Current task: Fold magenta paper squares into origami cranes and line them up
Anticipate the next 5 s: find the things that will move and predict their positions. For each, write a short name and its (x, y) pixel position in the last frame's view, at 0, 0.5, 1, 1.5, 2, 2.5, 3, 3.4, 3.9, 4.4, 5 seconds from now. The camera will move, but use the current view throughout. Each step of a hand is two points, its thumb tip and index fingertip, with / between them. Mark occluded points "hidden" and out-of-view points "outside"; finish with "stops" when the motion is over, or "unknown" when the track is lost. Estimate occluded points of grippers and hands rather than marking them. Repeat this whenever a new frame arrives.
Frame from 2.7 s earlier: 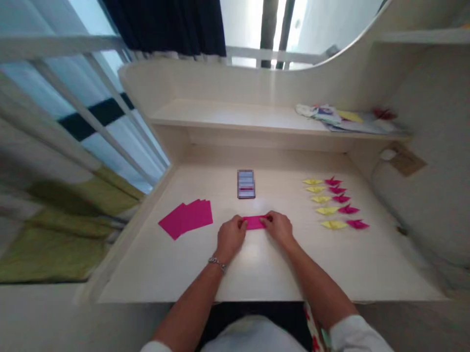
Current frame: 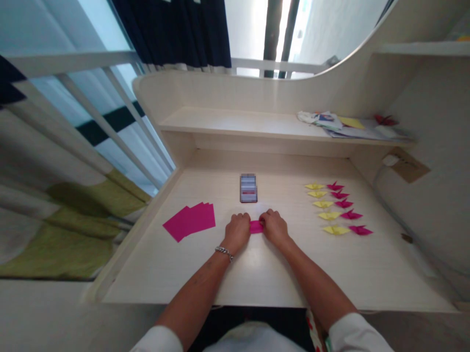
folded magenta paper: (256, 227) (256, 229) (257, 228) (257, 231) (258, 235) (257, 239) (257, 240) (256, 238) (257, 234) (257, 230) (251, 228)
left hand: (247, 224)/(249, 224) (248, 227)/(252, 227) (253, 229)/(251, 224) (252, 228)/(252, 226) (254, 231)/(253, 229) (250, 226)/(252, 229) (253, 230)/(253, 234) (253, 231)/(255, 234) (255, 231)/(256, 236) (252, 241)/(252, 248) (246, 224)/(247, 225)

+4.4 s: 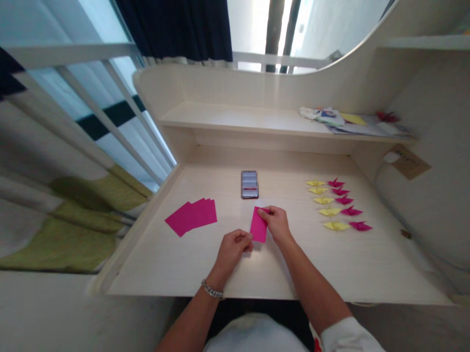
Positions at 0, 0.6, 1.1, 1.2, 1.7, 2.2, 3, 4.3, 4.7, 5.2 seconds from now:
folded magenta paper: (258, 225) (253, 223) (255, 226) (257, 225) (258, 240) (255, 233) (260, 236) (254, 235) (252, 238) (251, 239)
left hand: (254, 236)/(253, 242) (248, 219)/(249, 220) (242, 217)/(242, 222) (239, 214)/(240, 220) (252, 226)/(253, 231) (246, 224)/(247, 228) (248, 234)/(251, 238) (254, 229)/(255, 228) (254, 230)/(254, 228) (255, 233)/(255, 231)
right hand: (259, 210)/(259, 213) (261, 215)/(260, 216) (261, 218)/(262, 221) (262, 218)/(262, 221) (258, 230)/(255, 232) (274, 228)/(271, 230) (264, 223)/(264, 227) (259, 224)/(262, 228) (260, 230)/(261, 229) (261, 231)/(258, 230)

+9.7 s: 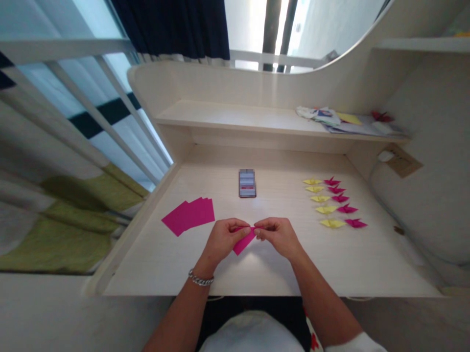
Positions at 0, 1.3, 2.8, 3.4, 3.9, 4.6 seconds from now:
folded magenta paper: (245, 241) (246, 239) (247, 240) (257, 240) (249, 243) (248, 242)
left hand: (251, 230)/(251, 228) (252, 230)/(251, 224) (249, 231)/(250, 235) (240, 238)/(243, 241) (250, 233)/(252, 238) (250, 231)/(251, 236)
right hand: (255, 232)/(254, 228) (255, 231)/(256, 233) (258, 233)/(258, 236) (270, 230)/(269, 234) (266, 235)/(263, 237) (261, 229)/(263, 232)

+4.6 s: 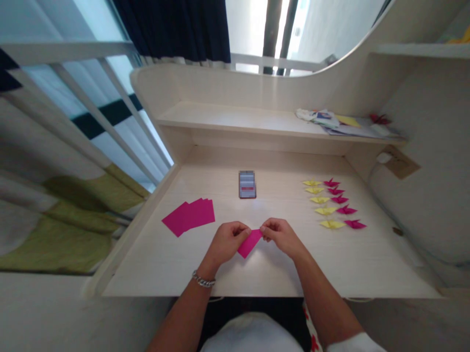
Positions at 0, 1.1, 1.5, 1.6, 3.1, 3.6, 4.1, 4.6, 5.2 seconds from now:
folded magenta paper: (249, 242) (252, 224) (252, 234) (252, 234) (248, 239) (249, 240) (249, 241) (249, 245) (249, 240)
left hand: (250, 231)/(251, 236) (249, 226)/(249, 228) (249, 230)/(251, 230) (249, 230)/(251, 229) (247, 231)/(249, 228) (248, 233)/(251, 230) (248, 232)/(251, 229) (250, 237)/(254, 235) (250, 227)/(252, 225)
right hand: (262, 229)/(263, 232) (262, 232)/(263, 238) (259, 227)/(260, 229) (259, 227)/(260, 230) (262, 234)/(257, 228) (260, 236)/(255, 230) (263, 237)/(257, 229) (256, 236)/(252, 234) (255, 232)/(253, 230)

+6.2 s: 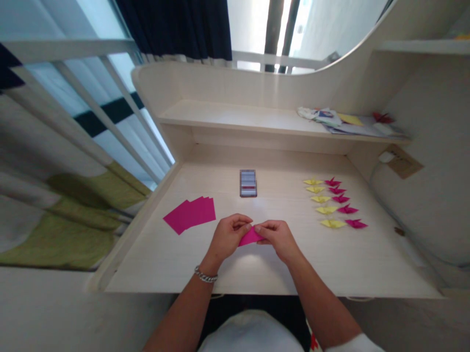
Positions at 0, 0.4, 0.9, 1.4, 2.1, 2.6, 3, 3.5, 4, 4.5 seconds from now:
right hand: (255, 230)/(254, 230) (254, 232)/(254, 229) (255, 228)/(253, 225) (253, 229)/(252, 225) (258, 225)/(259, 219) (257, 226)/(259, 219) (257, 227)/(257, 222) (259, 225)/(258, 222) (258, 227)/(255, 230) (261, 234)/(258, 237)

